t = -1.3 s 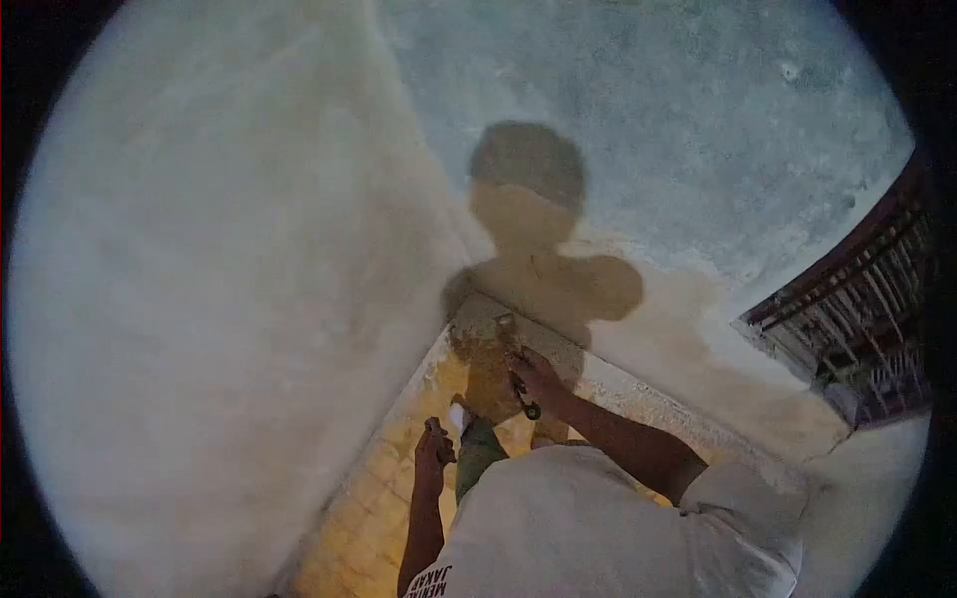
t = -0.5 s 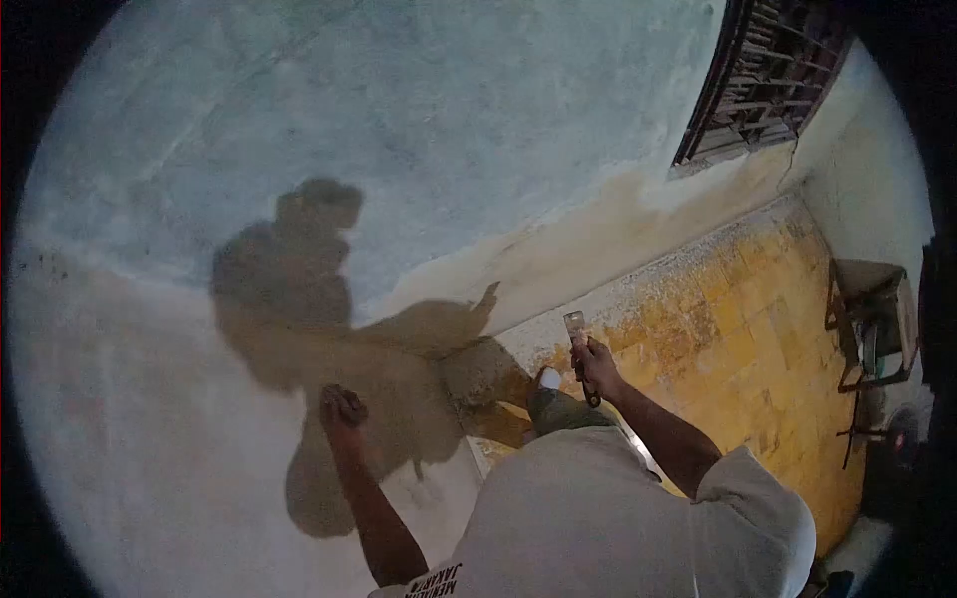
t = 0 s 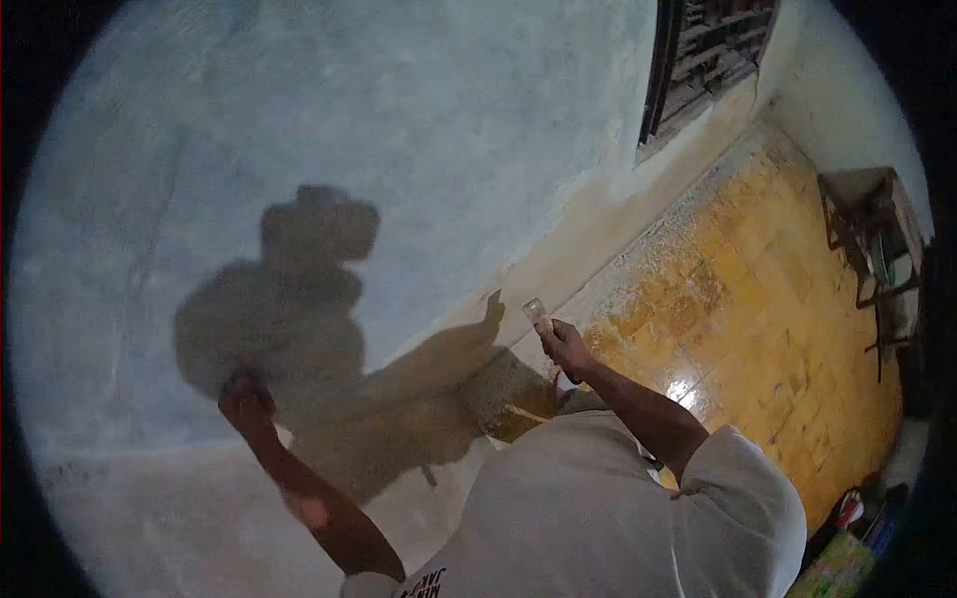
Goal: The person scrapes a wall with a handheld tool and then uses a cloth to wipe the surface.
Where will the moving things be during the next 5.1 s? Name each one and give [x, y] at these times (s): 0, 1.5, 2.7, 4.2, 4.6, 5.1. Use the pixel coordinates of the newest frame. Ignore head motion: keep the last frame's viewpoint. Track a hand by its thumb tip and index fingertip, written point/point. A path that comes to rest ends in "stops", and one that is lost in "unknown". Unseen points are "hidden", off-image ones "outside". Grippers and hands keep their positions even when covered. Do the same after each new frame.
metal scraper with black handle: [549, 332] [563, 336] [537, 311] [536, 303] stops
small narrow putty knife: [250, 390] [301, 416] [271, 408] stops
left hand: [241, 371]/[252, 392] [297, 404]/[307, 419] [250, 405]/[251, 400] [241, 399]/[257, 387] [240, 400]/[268, 383] [246, 399]/[266, 392]
right hand: [541, 325]/[548, 340] [560, 335]/[562, 351] [532, 308]/[541, 319] [531, 295]/[535, 307] stops

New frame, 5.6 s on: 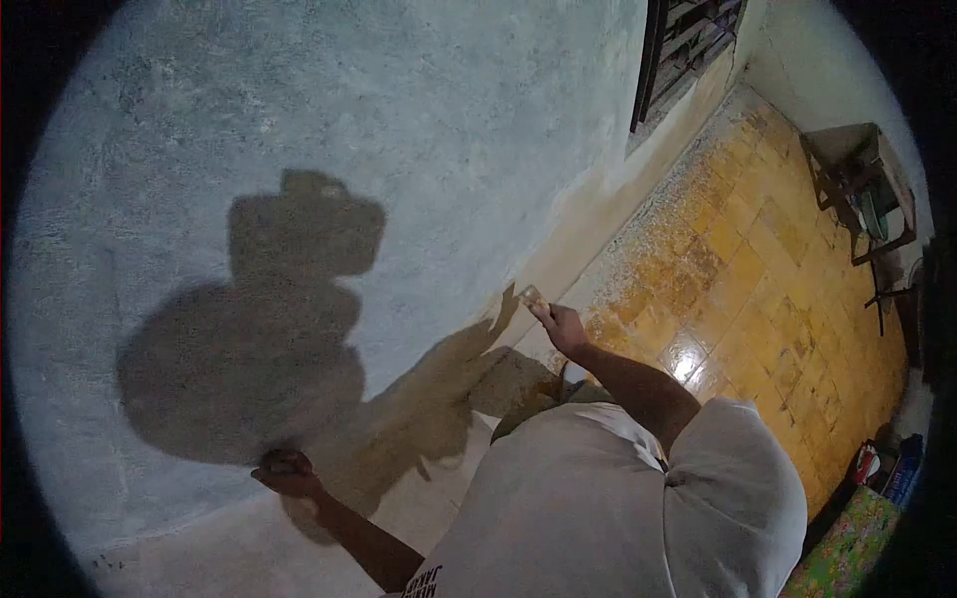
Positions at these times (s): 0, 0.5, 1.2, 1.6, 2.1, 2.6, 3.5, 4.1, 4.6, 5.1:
metal scraper with black handle: [544, 312] [534, 297] [537, 301] [533, 292] [541, 295] [546, 300] [531, 300] [542, 305] [538, 307] [520, 294]
left hand: [262, 460]/[285, 454] [265, 465]/[274, 455] [271, 459]/[260, 457] [247, 477]/[260, 454] [251, 471]/[270, 450] [249, 467]/[265, 449] [267, 464]/[253, 460] [260, 467]/[259, 457] [250, 481]/[259, 456] [254, 474]/[269, 453]
right hand: [533, 306]/[545, 320] [531, 297]/[543, 308] [529, 297]/[539, 306] [527, 290]/[537, 300] [531, 293]/[541, 303] [537, 293]/[548, 305] [520, 297]/[533, 313] [530, 296]/[547, 313] [526, 302]/[543, 318] [507, 289]/[515, 294]

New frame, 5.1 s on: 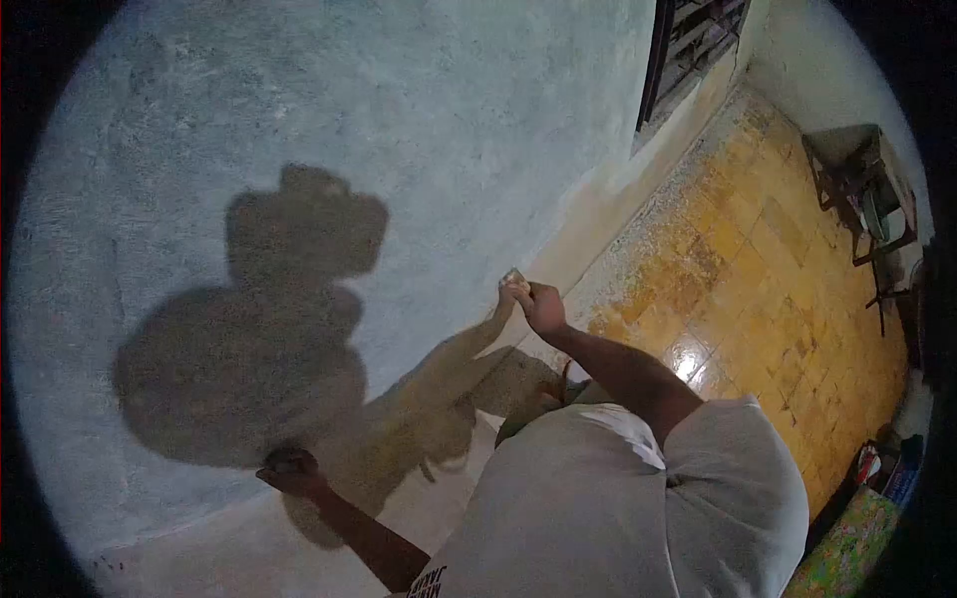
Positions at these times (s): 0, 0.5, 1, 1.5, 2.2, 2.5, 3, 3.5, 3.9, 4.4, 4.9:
metal scraper with black handle: [526, 293] [533, 292] [533, 295] [538, 304] [533, 307] [550, 312] [546, 324] [542, 320] [546, 323] [535, 316] [515, 297]
left hand: [257, 474]/[272, 453] [258, 462]/[272, 446] [254, 470]/[274, 450] [258, 472]/[274, 451] [258, 466]/[269, 447] [260, 478]/[260, 457] [256, 473]/[270, 453] [293, 461]/[267, 461] [260, 468]/[267, 456] [251, 478]/[271, 457] [254, 476]/[285, 456]
right hand: [513, 288]/[520, 292] [519, 288]/[540, 307] [522, 283]/[538, 303] [527, 296]/[545, 317] [526, 306]/[543, 322] [537, 304]/[547, 314] [529, 314]/[541, 325] [527, 315]/[543, 327] [530, 317]/[546, 328] [522, 312]/[538, 325] [506, 292]/[517, 304]

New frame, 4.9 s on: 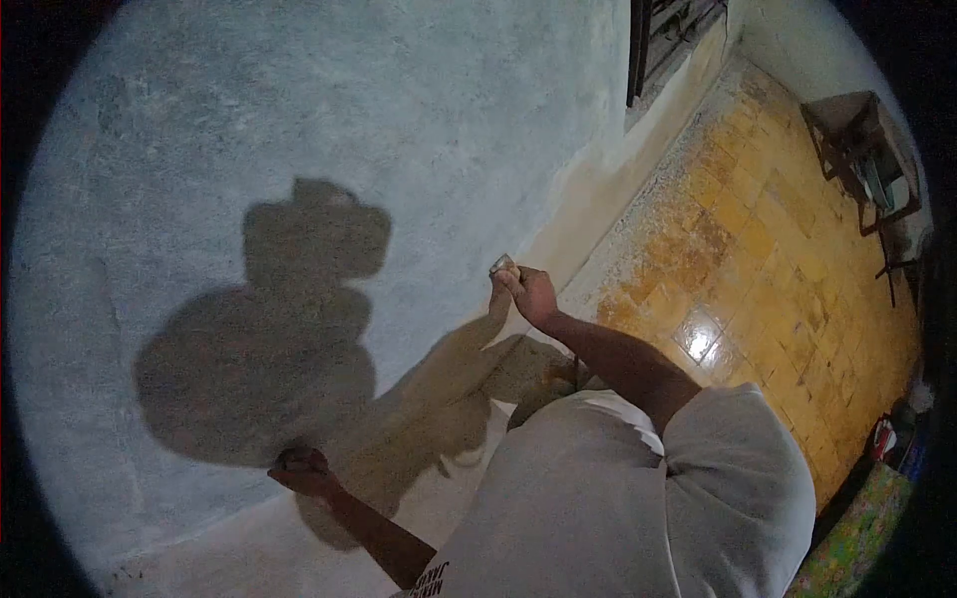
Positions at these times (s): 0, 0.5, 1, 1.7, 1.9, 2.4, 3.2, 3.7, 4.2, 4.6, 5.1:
metal scraper with black handle: [516, 281] [521, 292] [524, 296] [524, 285] [539, 299] [548, 310] [551, 290] [560, 298] [570, 307] [562, 300] [561, 306]
left hand: [263, 475]/[294, 454] [270, 473]/[286, 449] [267, 471]/[290, 453] [274, 469]/[290, 460] [267, 464]/[289, 451] [263, 470]/[297, 455] [266, 469]/[290, 445] [262, 477]/[280, 455] [273, 479]/[265, 461] [265, 472]/[302, 457] [280, 456]/[271, 448]
right hand: [506, 276]/[519, 287] [511, 286]/[526, 298] [513, 292]/[525, 306] [515, 285]/[534, 301] [524, 297]/[540, 304] [530, 299]/[548, 315] [538, 278]/[550, 297] [548, 290]/[562, 308] [556, 300]/[570, 312] [548, 292]/[563, 306] [547, 300]/[560, 307]

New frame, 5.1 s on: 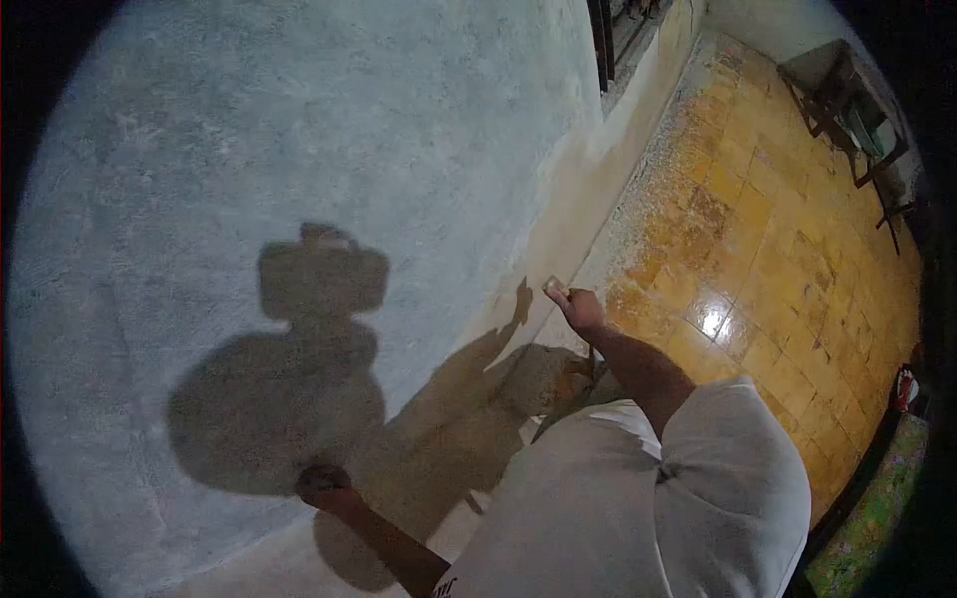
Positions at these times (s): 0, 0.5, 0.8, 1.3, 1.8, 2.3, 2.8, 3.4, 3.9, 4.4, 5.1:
metal scraper with black handle: [565, 299] [562, 305] [533, 299] [569, 382] [605, 318] [636, 281] [582, 297] [574, 312] [570, 303] [565, 304] [540, 288]
small narrow putty knife: [320, 480] [323, 475] [321, 478] [549, 404] [639, 312] [680, 284] [703, 217] [731, 202] stops
left hand: [301, 478]/[293, 471] [316, 469]/[315, 467] [292, 488]/[313, 466] [555, 409]/[559, 392] [632, 321]/[629, 320] [659, 275]/[662, 280] [576, 289]/[592, 290] [559, 294]/[582, 310] [551, 285]/[571, 297] [553, 280]/[564, 302] [531, 276]/[542, 287]
right hand: [550, 294]/[565, 300] [547, 297]/[566, 311] [516, 294]/[538, 308] [568, 386]/[576, 385] [629, 320]/[630, 312] [681, 275]/[675, 268] [700, 202]/[700, 201] [724, 195]/[727, 191] stops

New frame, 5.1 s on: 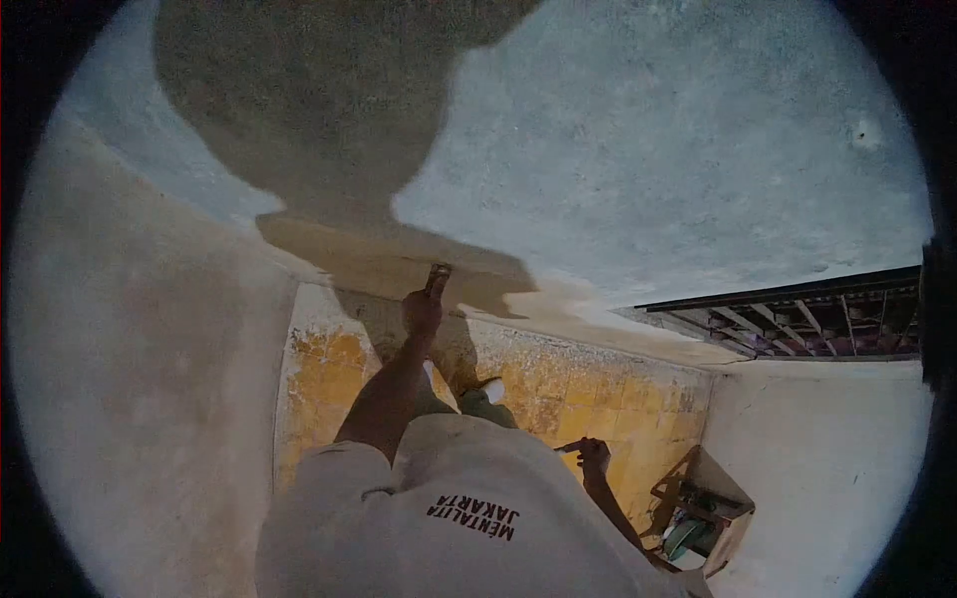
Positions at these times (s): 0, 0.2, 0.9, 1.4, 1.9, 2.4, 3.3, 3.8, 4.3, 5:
metal scraper with black handle: [431, 296] [420, 330] [429, 296] [428, 298] [430, 307] [431, 312] [428, 310] [432, 321] [426, 321] [432, 294]
left hand: [441, 284]/[431, 297] [438, 309]/[438, 316] [440, 280]/[430, 309] [444, 288]/[434, 299] [440, 295]/[429, 311] [434, 312]/[432, 289] [437, 299]/[433, 295] [431, 317]/[441, 296] [443, 284]/[437, 307] [445, 276]/[435, 301]

